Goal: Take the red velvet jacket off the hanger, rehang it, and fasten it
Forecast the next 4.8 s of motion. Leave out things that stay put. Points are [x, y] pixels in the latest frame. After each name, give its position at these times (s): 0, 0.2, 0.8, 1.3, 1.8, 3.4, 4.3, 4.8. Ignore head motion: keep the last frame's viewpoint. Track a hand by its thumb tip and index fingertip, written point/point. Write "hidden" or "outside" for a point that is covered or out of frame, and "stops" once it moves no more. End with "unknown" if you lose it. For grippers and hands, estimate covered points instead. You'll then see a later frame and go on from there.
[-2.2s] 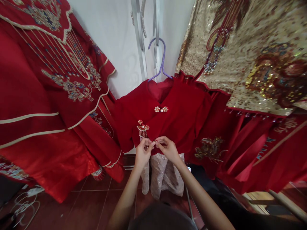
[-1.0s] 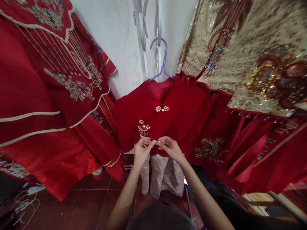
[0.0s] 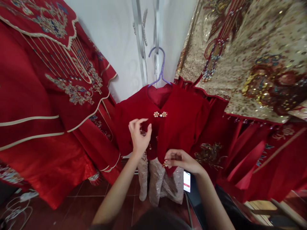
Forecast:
red velvet jacket: [162, 125] [163, 126] [163, 126] [158, 123] [158, 106] [111, 142] [129, 142] [124, 145]
pale pink brocade dress: [160, 179] [160, 179] [160, 179] [160, 179] [160, 179] [164, 159] [169, 157] [164, 158]
left hand: [150, 125]/[146, 119] [160, 117]/[160, 111] [162, 117]/[162, 116] [145, 110]/[151, 100] [133, 103]/[127, 101] [115, 119]/[111, 118] [131, 99]/[129, 103] unknown
right hand: [167, 163]/[166, 160] [177, 166]/[178, 164] [182, 133]/[180, 130] [166, 112]/[172, 96] [184, 106]/[197, 101] [197, 102]/[197, 102] [198, 98]/[197, 99] [211, 97]/[210, 98]

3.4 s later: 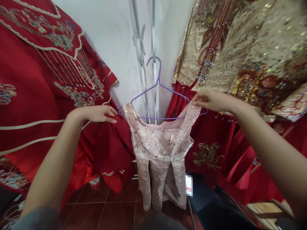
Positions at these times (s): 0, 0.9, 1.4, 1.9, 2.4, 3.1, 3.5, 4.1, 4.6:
red velvet jacket: [113, 144] [130, 143] [125, 146] [121, 150] [143, 160] [147, 155] [148, 159] [117, 150] [116, 148]
pale pink brocade dress: [162, 157] [166, 155] [162, 155] [163, 166] [186, 183] [189, 178] [184, 177] [168, 168] [167, 168]
left hand: [116, 122]/[112, 121] [131, 103]/[129, 106] unknown
right hand: [193, 104]/[192, 104] [193, 101]/[193, 101] [204, 100]/[205, 101] [213, 125]/[212, 126] [234, 111]/[230, 110] [232, 102]/[231, 101] [196, 96]/[195, 94] [194, 98]/[195, 101] [194, 97]/[196, 100]

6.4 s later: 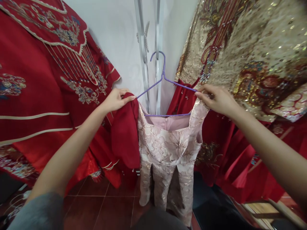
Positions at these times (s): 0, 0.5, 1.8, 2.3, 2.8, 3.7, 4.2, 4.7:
red velvet jacket: [126, 134] [114, 129] [142, 100] [150, 106] [160, 106] [162, 104] [161, 109] [162, 110]
pale pink brocade dress: [168, 161] [165, 157] [160, 156] stops
left hand: [137, 98]/[134, 100] [115, 93]/[110, 96] [132, 73]/[138, 75] [124, 79]/[125, 82] [130, 86]/[129, 89] [115, 93]/[114, 91] [133, 105]/[128, 105] [136, 108]/[130, 108]
right hand: [195, 95]/[197, 96] [189, 94]/[188, 96] [158, 108]/[157, 113] [161, 98]/[164, 94] [194, 93]/[196, 92] [208, 90]/[217, 85] [207, 106]/[201, 94] [200, 107]/[208, 112]

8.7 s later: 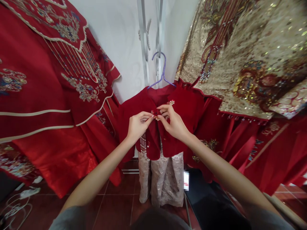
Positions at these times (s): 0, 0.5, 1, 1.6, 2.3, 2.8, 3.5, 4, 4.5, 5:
left hand: [154, 118]/[153, 117] [154, 118]/[153, 117] [154, 118]/[153, 117] [155, 118]/[154, 117] [159, 118]/[157, 115] [157, 119]/[159, 118] [153, 121]/[154, 120] [153, 125]/[162, 122] [153, 128]/[154, 126] [154, 120]/[154, 118]
right hand: [160, 117]/[159, 109] [161, 115]/[159, 110] [163, 111]/[162, 108] [160, 116]/[158, 114] [161, 114]/[159, 114] [159, 115]/[159, 110] [161, 134]/[166, 124] [165, 147]/[164, 139] [160, 136]/[160, 137] [158, 124]/[159, 121]

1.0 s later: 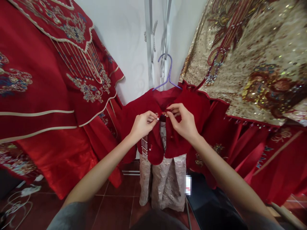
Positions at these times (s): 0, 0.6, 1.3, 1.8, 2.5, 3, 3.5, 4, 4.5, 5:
left hand: [158, 120]/[158, 119] [160, 121]/[158, 119] [163, 120]/[162, 118] [161, 121]/[163, 121] [157, 123]/[158, 122] [156, 127]/[165, 125] [157, 130]/[158, 128] [159, 123]/[158, 120] [160, 122]/[159, 122] [158, 122]/[161, 120]
right hand: [168, 114]/[167, 111] [165, 118]/[163, 116] [166, 116]/[163, 116] [164, 118]/[163, 112] [164, 137]/[171, 127] [169, 151]/[168, 143] [164, 139]/[164, 140] [162, 127]/[163, 123] stops

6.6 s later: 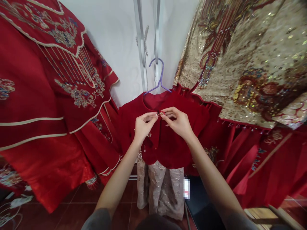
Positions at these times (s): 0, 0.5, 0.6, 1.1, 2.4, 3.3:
left hand: [159, 116]/[158, 113] [160, 116]/[159, 112] [159, 116]/[159, 112] [159, 117]/[160, 114] [152, 131]/[154, 133] [143, 135]/[140, 131]
right hand: [162, 116]/[162, 112] [161, 115]/[161, 111] [162, 115]/[161, 112] [162, 114]/[161, 111] [157, 136]/[159, 131] [147, 131]/[151, 128]

